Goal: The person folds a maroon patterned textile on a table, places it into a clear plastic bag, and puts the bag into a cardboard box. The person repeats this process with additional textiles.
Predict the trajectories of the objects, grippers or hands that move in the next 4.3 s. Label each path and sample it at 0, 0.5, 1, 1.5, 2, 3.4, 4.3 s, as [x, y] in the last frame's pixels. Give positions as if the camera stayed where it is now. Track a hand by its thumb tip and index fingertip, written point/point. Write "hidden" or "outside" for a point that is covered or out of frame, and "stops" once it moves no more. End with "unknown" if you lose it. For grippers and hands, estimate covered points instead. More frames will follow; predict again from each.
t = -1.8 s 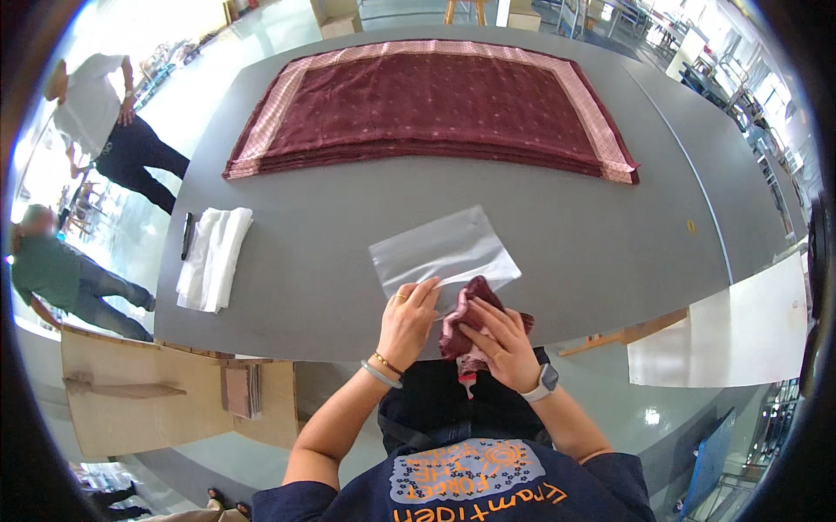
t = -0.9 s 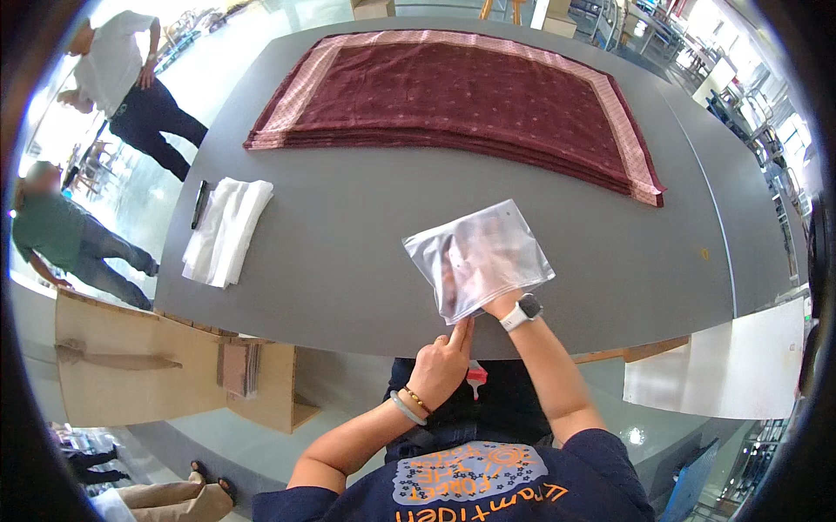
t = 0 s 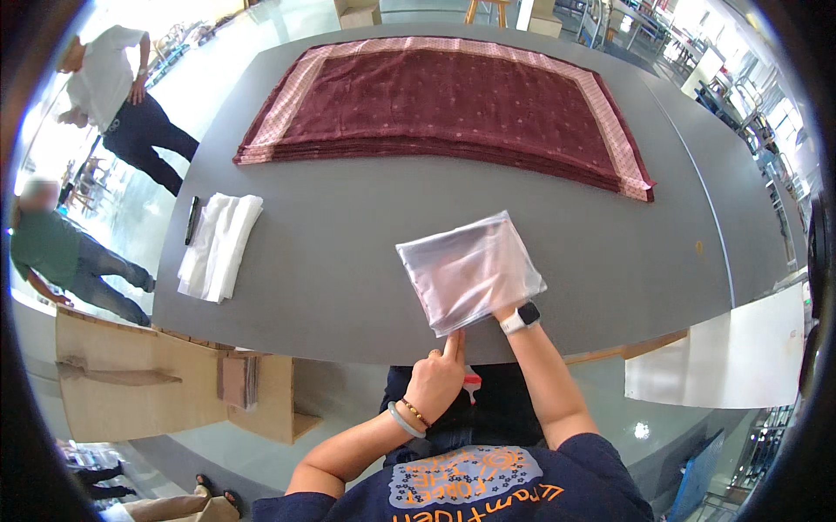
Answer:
maroon patterned scarf with pink border: [470, 275] [468, 276] [468, 280] [470, 280] [469, 281] [449, 281] [462, 297]
clear plastic zip bag: [470, 271] [468, 272] [468, 276] [468, 277] [466, 278] [452, 276] [465, 292]
left hand: [448, 364]/[456, 329] [448, 367]/[456, 331] [455, 369]/[462, 351] [479, 279]/[482, 247] [481, 296]/[481, 255] [508, 338]/[513, 323] [411, 351]/[415, 341]
right hand: [467, 264]/[485, 231] [459, 265]/[475, 229] [452, 328]/[442, 307] [467, 334]/[480, 290] [469, 321]/[500, 281] [522, 323]/[522, 320] [540, 326]/[538, 327]

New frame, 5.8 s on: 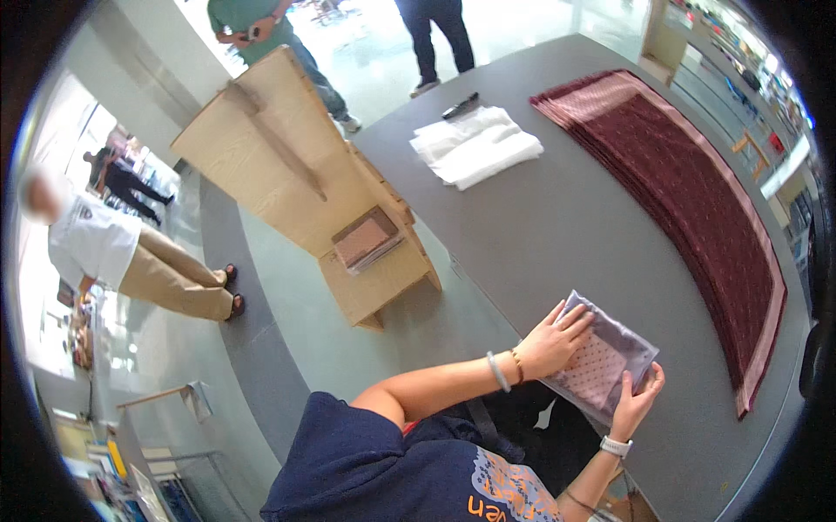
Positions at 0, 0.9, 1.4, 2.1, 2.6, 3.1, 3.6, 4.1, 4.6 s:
maroon patterned scarf with pink border: [600, 364] [354, 239] [372, 238] stops
clear plastic zip bag: [602, 360] [354, 239] [372, 238] stops
maroon patterned scarf with pink border: [699, 196] [699, 196] [699, 196] [679, 180] [685, 193] [660, 239] [606, 285] [619, 324] [609, 285]
left hand: [570, 365]/[595, 331] [342, 249]/[345, 248] [373, 252]/[380, 250] [527, 110]/[527, 108] [540, 86]/[539, 85] [377, 142]/[376, 138] [301, 185]/[302, 178] [623, 195]/[642, 201] [709, 378]/[732, 375]
right hand: [627, 373]/[653, 359] [522, 299]/[529, 273] [523, 307]/[529, 277] [504, 297]/[513, 271] [502, 287]/[514, 262] [712, 327]/[700, 304] [710, 445]/[706, 434] [699, 494]/[704, 484] [724, 381]/[741, 349]

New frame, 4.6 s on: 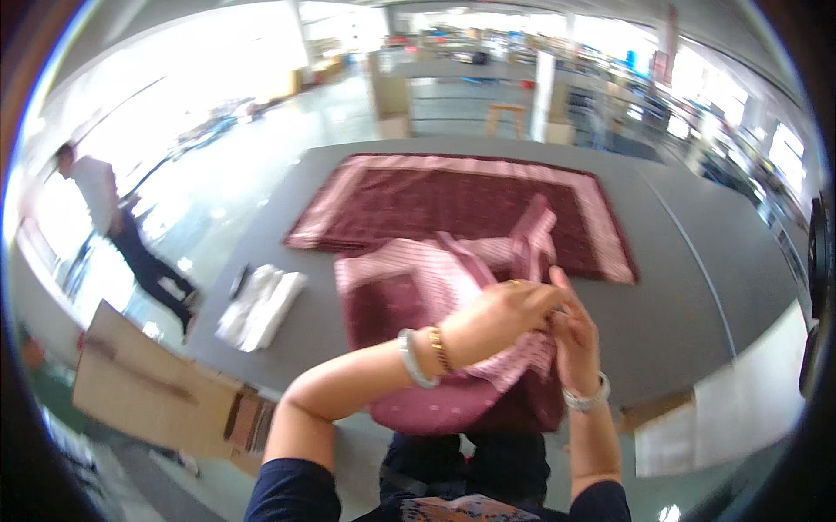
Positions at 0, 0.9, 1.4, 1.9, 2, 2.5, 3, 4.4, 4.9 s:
maroon patterned scarf with pink border: [451, 326] [467, 230] [505, 188] [521, 200] [518, 220] [523, 131] [487, 331] [475, 372] [475, 363]
left hand: [538, 325]/[558, 303] [266, 66]/[271, 57] [216, 49]/[222, 42] [264, 69]/[274, 65] [317, 91]/[320, 90] [279, 63]/[280, 51] [303, 394]/[310, 388] [370, 289]/[367, 288] [361, 405]/[363, 392]
right hand: [553, 314]/[552, 279] [628, 316]/[632, 289] [771, 161]/[772, 142] [776, 144]/[773, 132] [742, 147]/[741, 137] [740, 121]/[738, 109] [663, 415]/[660, 412] [590, 305]/[594, 302] [589, 418]/[586, 402]

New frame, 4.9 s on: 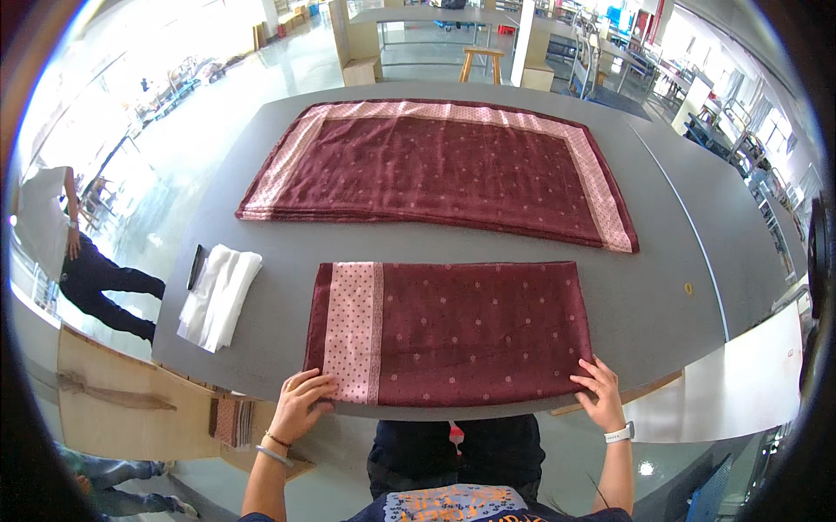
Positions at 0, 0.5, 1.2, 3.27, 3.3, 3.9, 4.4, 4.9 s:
maroon patterned scarf with pink border: [451, 333] [452, 344] [452, 361] [414, 364] [412, 364] [408, 366] [469, 356] [475, 358]
left hand: [333, 403]/[332, 388] [304, 397]/[307, 392] [309, 325]/[308, 316] [484, 360]/[455, 315] [483, 360]/[455, 315] [317, 366]/[304, 357] [460, 357]/[436, 311] [445, 388]/[457, 361]
right hand: [580, 393]/[576, 377] [600, 392]/[599, 391] [581, 311]/[586, 310] [502, 360]/[501, 324] [495, 355]/[493, 321] [454, 374]/[459, 329] [495, 351]/[490, 323] [523, 336]/[545, 303]

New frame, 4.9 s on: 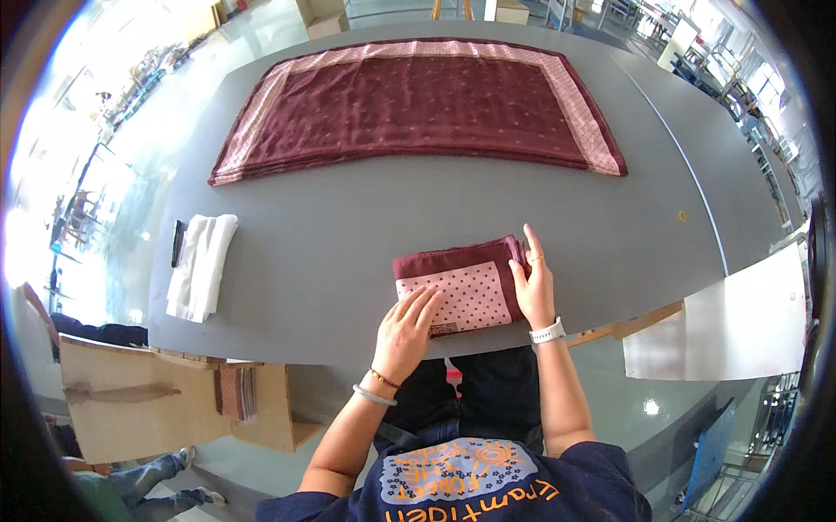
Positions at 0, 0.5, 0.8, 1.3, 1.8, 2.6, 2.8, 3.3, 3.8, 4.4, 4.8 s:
maroon patterned scarf with pink border: [460, 287] [462, 287] [451, 291] [455, 282] [455, 282] [455, 282] [455, 282] [455, 282] [459, 289] [445, 291] [490, 300]
clear plastic zip bag: hidden hidden hidden [203, 266] [313, 235] [463, 318] [467, 332] [475, 323] [400, 218] [407, 204] [401, 234]
left hand: [433, 325]/[442, 293] [450, 319]/[440, 269] [445, 312]/[422, 258] [215, 289]/[211, 279] [320, 293]/[325, 279] [417, 348]/[407, 341] [449, 361]/[435, 345] [428, 351]/[434, 331] [361, 264]/[371, 240] [409, 273]/[406, 238] [407, 284]/[411, 270]
right hand: [511, 264]/[531, 227] [524, 274]/[533, 241] [472, 291]/[487, 246] [483, 286]/[496, 245] [478, 293]/[489, 251] [523, 302]/[529, 294] [513, 310]/[516, 301] [538, 305]/[541, 301] [478, 297]/[496, 252] [402, 303]/[431, 252] [486, 309]/[482, 273]

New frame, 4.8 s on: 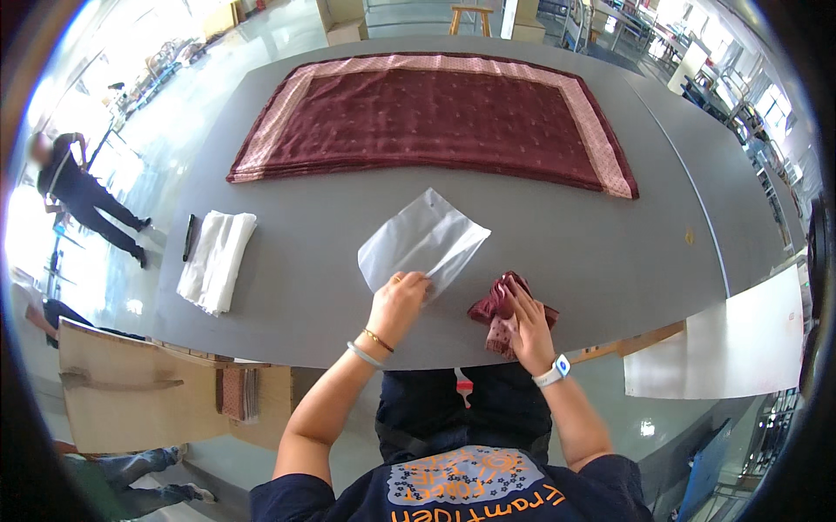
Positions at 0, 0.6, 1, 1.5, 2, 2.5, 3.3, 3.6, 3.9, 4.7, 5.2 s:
maroon patterned scarf with pink border: [507, 313] [504, 304] [465, 271] [473, 282] [473, 285] [469, 280] [474, 284] [480, 285] [473, 284] [473, 283] [459, 296]
clear plastic zip bag: [422, 245] [460, 266] [458, 263] [472, 278] [473, 281] [470, 277] [475, 280] [482, 279] [472, 281] [471, 281] [460, 294]
left hand: [425, 294]/[429, 281] [454, 348]/[469, 319] [448, 349]/[452, 317] [452, 367]/[456, 331] [449, 375]/[454, 335] [447, 371]/[451, 337] [449, 371]/[451, 338] [463, 361]/[473, 338] [484, 274]/[481, 241] [487, 231]/[475, 215] [482, 230]/[469, 205]
right hand: [501, 322]/[500, 287] [479, 300]/[476, 282] [440, 277]/[441, 260] [449, 300]/[451, 267] [454, 301]/[453, 266] [465, 287]/[478, 249] [468, 288]/[481, 253] [454, 342]/[446, 322] [464, 334]/[467, 302] [531, 307]/[546, 283] [521, 308]/[536, 278]

